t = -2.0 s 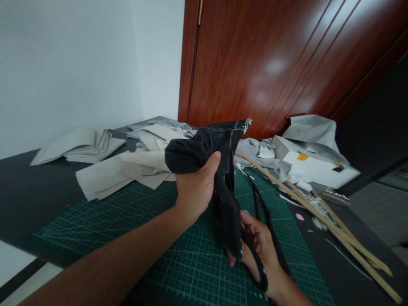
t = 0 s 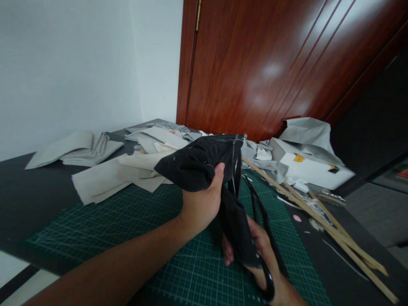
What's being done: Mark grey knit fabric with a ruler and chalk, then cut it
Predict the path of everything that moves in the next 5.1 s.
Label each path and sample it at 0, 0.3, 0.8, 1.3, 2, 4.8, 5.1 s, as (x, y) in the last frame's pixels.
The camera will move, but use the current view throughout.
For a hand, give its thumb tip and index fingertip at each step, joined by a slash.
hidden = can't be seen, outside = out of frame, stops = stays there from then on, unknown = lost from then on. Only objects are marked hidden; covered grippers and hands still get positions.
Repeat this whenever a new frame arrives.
black denim fabric piece: (210, 166) (210, 166) (211, 168) (211, 168) (211, 169) hidden (205, 184)
black tailor's scissors: (265, 272) (265, 272) (264, 269) (261, 265) (258, 257) (231, 218) (233, 218)
right hand: (243, 254)/(228, 241) (240, 254)/(228, 239) (237, 244)/(228, 237) (241, 244)/(227, 236) (233, 238)/(226, 230) (220, 247)/(221, 232) (222, 244)/(222, 231)

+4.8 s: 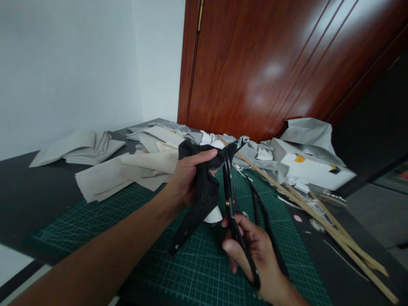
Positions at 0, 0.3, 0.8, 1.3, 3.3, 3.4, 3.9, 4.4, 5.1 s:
black denim fabric piece: hidden (206, 182) (216, 160) (223, 167) (267, 172) (245, 174) (208, 204) (204, 201) (226, 196)
black tailor's scissors: (232, 217) (234, 216) (254, 259) (243, 191) (272, 237) (268, 231) (257, 197) stops
right hand: (221, 245)/(222, 230) (223, 242)/(223, 230) (225, 242)/(223, 222) (235, 221)/(229, 211) (252, 215)/(248, 227) (249, 219)/(246, 223) (256, 218)/(245, 205) (252, 225)/(242, 209) (247, 214)/(244, 202)

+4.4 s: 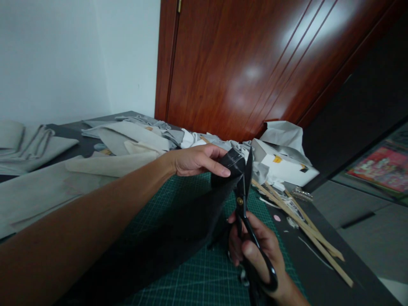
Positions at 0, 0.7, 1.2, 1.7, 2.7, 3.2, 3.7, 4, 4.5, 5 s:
black denim fabric piece: (185, 225) (212, 216) (209, 215) (210, 216) (206, 216) (207, 217) (209, 218) (209, 218) (210, 218) (208, 221)
left hand: (232, 178)/(236, 172) (234, 157)/(232, 161) (234, 152)/(224, 141) (235, 147)/(221, 137) (238, 155)/(226, 144) (239, 154)/(227, 145) (239, 153)/(228, 144) (240, 153)/(228, 143) (244, 153)/(230, 142) (244, 163)/(236, 139)
right hand: (243, 247)/(229, 224) (236, 232)/(231, 216) (232, 229)/(232, 217) (231, 239)/(232, 220) (236, 242)/(230, 216) (234, 235)/(230, 216) (233, 233)/(230, 218) (233, 234)/(231, 220) (233, 232)/(233, 221) (234, 237)/(234, 218)

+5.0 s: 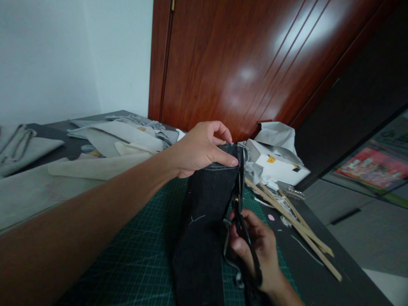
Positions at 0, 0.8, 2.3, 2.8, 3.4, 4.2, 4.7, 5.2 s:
black denim fabric piece: (202, 225) (201, 225) (201, 227) (200, 229) (200, 231) (205, 231) (154, 235) (154, 235)
black tailor's scissors: (238, 212) (239, 212) (242, 211) (242, 211) (245, 210) (256, 200) (297, 201) (329, 219)
bunch of black fabric offcut strips: (251, 291) (251, 291) (251, 291) (251, 291) (251, 291) (251, 291) (251, 291) (253, 251)
left hand: (239, 165)/(230, 141) (239, 167)/(234, 141) (243, 168)/(242, 162) (245, 173)/(244, 168) (247, 179)/(249, 174) (240, 164)/(238, 160) (212, 187)/(208, 170) (259, 268)/(249, 216)
right hand: (229, 241)/(229, 221) (224, 236)/(229, 223) (228, 236)/(231, 220) (231, 238)/(232, 219) (234, 238)/(233, 218) (238, 212)/(243, 208) (269, 202)/(268, 200) (292, 213)/(285, 210)

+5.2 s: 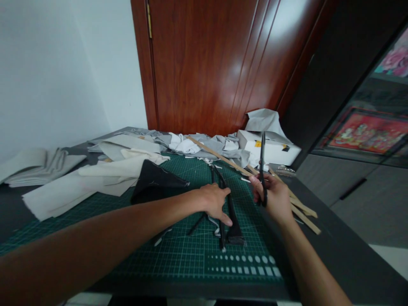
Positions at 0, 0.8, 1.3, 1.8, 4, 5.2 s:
black denim fabric piece: (156, 185) (156, 185) (151, 183) (116, 161) hidden (73, 149)
black tailor's scissors: (262, 172) (267, 185) (241, 192) (232, 190) (243, 212) (243, 212)
bunch of black fabric offcut strips: (226, 212) (248, 171) (248, 171) (248, 171) hidden hidden
left hand: (232, 225)/(230, 191) (192, 229)/(221, 183) (133, 177)/(140, 175) (147, 144)/(146, 138) (193, 105)/(179, 94) (161, 93)/(160, 98)
right hand: (249, 177)/(253, 180) (253, 189)/(258, 189) (237, 203)/(240, 196) (238, 203)/(240, 193) (226, 92)/(228, 103) (263, 102)/(267, 114)

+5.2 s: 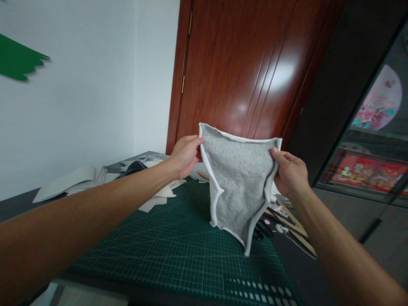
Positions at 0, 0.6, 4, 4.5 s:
grey knit fabric with curled white edges: (237, 183) (220, 217) (225, 236) (225, 236)
pale grey knit fabric piece: hidden (227, 169) (207, 184) (212, 183)
small grey knit fabric piece: hidden hidden (234, 166) (259, 160)
left hand: (207, 140)/(207, 143) (216, 197)/(216, 186) (203, 204)/(207, 203) (205, 202)/(206, 195)
right hand: (270, 148)/(273, 154) (203, 176)/(205, 186) (240, 155)/(242, 154) (270, 145)/(272, 139)

